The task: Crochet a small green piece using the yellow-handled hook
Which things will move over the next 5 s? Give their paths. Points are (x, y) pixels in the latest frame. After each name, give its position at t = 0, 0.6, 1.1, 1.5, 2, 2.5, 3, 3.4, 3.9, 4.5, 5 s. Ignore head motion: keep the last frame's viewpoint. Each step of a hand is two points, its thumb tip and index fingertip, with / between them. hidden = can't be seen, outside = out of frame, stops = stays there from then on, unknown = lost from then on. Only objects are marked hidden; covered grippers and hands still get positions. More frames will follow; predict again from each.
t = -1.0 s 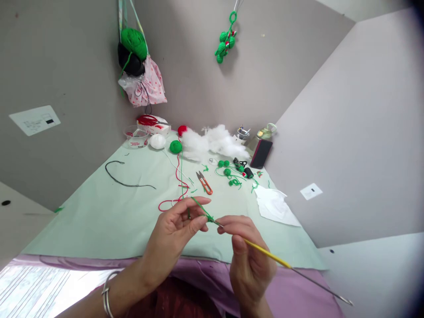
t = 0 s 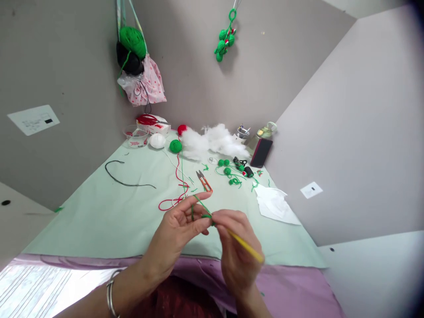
yellow-handled crochet hook: (245, 246) (253, 216) (251, 257) (250, 224) (256, 226) (257, 223) (254, 253) (243, 250) (251, 237) (252, 216) (256, 232)
small green crochet piece: (210, 219) (213, 220) (210, 221) (209, 221) (207, 218) (208, 220) (207, 220) (205, 218) (205, 217) (208, 221) (202, 215)
left hand: (218, 218)/(213, 196) (212, 215)/(213, 203) (212, 220)/(209, 201) (212, 215)/(211, 198) (210, 213)/(210, 200) (208, 213)/(209, 203) (209, 216)/(207, 199) (210, 213)/(209, 201) (211, 213)/(213, 202) (210, 216)/(211, 203) (209, 212)/(209, 200)
right hand: (219, 224)/(209, 220) (236, 212)/(223, 217) (223, 233)/(210, 229) (228, 217)/(217, 219) (230, 217)/(220, 219) (236, 216)/(223, 218) (229, 234)/(215, 229) (221, 227)/(210, 221) (223, 223)/(213, 219) (237, 213)/(223, 218) (227, 220)/(216, 218)

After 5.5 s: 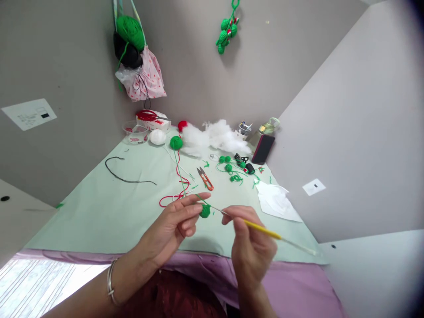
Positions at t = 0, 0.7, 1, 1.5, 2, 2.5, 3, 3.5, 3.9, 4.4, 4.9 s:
yellow-handled crochet hook: (260, 228) (259, 226) (243, 252) (226, 253) (252, 211) (242, 249) (231, 251) (249, 220) (255, 221) (255, 222) (259, 229)
small green crochet piece: (205, 211) (209, 217) (210, 221) (208, 217) (210, 218) (208, 219) (208, 221) (209, 217) (208, 214) stops
right hand: (231, 216)/(220, 214) (234, 219)/(220, 218) (223, 223)/(212, 217) (219, 221)/(209, 215) (235, 209)/(223, 212) (222, 222)/(212, 216) (220, 222)/(210, 217) (226, 213)/(218, 213) (233, 213)/(222, 213) (234, 215)/(222, 217) (237, 218)/(223, 218)

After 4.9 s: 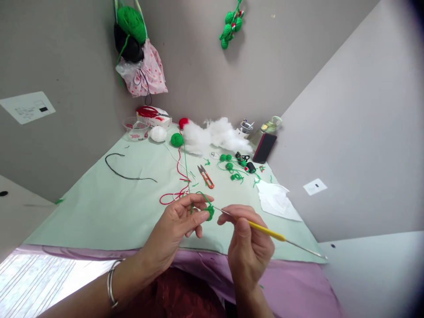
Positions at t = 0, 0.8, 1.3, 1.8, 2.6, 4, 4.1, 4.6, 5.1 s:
yellow-handled crochet hook: (262, 229) (249, 246) (259, 223) (233, 262) (247, 221) (238, 248) (239, 252) (221, 249) (244, 219)
left hand: (213, 210)/(211, 202) (217, 214)/(214, 192) (214, 212)/(202, 178) (215, 213)/(207, 186) (212, 208)/(210, 189) (211, 210)/(204, 185) (212, 211)/(202, 181) (214, 213)/(204, 184) (215, 213)/(215, 195)
right hand: (240, 218)/(226, 217) (228, 223)/(217, 217) (240, 217)/(227, 219) (221, 227)/(210, 221) (229, 212)/(219, 213) (219, 222)/(208, 216) (220, 224)/(209, 219) (214, 221)/(205, 213) (225, 210)/(218, 210)

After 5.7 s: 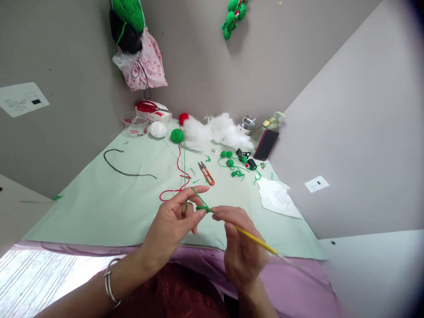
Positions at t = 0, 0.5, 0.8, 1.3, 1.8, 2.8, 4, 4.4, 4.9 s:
yellow-handled crochet hook: (254, 238) (255, 216) (226, 247) (252, 209) (235, 249) (249, 215) (247, 227) (248, 216) (256, 215)
right hand: (227, 222)/(215, 217) (234, 210)/(221, 210) (218, 217)/(209, 211) (234, 205)/(222, 207) (218, 223)/(207, 215) (228, 206)/(219, 206) (220, 213)/(211, 208) (228, 208)/(219, 208) (236, 210)/(223, 209)

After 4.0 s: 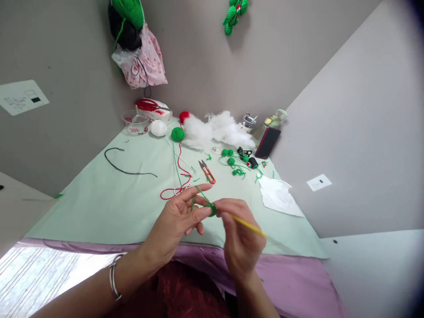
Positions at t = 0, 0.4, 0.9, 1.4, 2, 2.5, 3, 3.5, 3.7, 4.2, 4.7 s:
yellow-handled crochet hook: (248, 225) (249, 214) (256, 213) (243, 245) (260, 222) (254, 205) (245, 240) (227, 245) (258, 217) (253, 211) (254, 230)
small green crochet piece: (212, 209) (210, 210) (208, 210) (209, 210) (206, 202) (211, 210) (211, 211) (209, 209) (204, 204) (207, 210) (206, 209)
left hand: (217, 209)/(214, 188) (212, 204)/(212, 192) (210, 205)/(210, 191) (211, 202)/(212, 190) (211, 200)/(213, 190) (212, 206)/(213, 191) (215, 205)/(215, 191) (213, 205)/(214, 192) (209, 202)/(209, 190) (208, 206)/(209, 192) (210, 205)/(211, 194)
right hand: (221, 212)/(211, 206) (229, 206)/(219, 206) (236, 208)/(223, 208) (222, 218)/(213, 210) (231, 209)/(221, 205) (241, 202)/(227, 206) (225, 217)/(214, 210) (219, 216)/(211, 209) (230, 209)/(222, 207) (234, 207)/(221, 208) (227, 215)/(216, 209)

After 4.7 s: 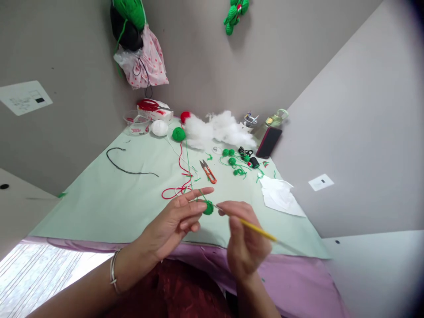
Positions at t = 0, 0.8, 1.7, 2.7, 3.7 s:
yellow-handled crochet hook: (256, 229) (245, 212) (259, 223) (249, 203) (256, 211)
right hand: (229, 214)/(218, 208) (228, 204)/(218, 203) (232, 211)/(220, 208) (235, 201)/(225, 203) (235, 206)/(223, 205)

